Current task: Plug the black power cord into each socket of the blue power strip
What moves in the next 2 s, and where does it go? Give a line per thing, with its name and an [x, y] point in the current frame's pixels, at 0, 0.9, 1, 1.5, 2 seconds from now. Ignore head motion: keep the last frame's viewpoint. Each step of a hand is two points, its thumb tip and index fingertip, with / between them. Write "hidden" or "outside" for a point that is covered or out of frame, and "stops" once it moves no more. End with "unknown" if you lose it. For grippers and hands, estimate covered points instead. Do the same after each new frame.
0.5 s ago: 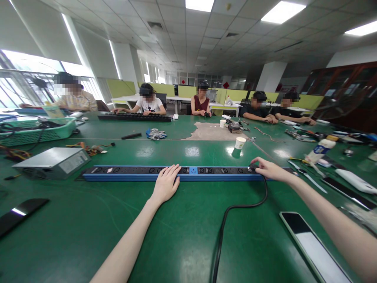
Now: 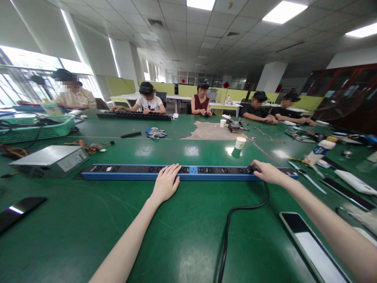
black power cord: [237, 208] [235, 209] [235, 209] [265, 211] [265, 212]
right hand: [256, 173]/[251, 168] [250, 170]/[249, 168] [250, 169]/[249, 167] [282, 160]/[282, 158] [274, 169]/[273, 167]

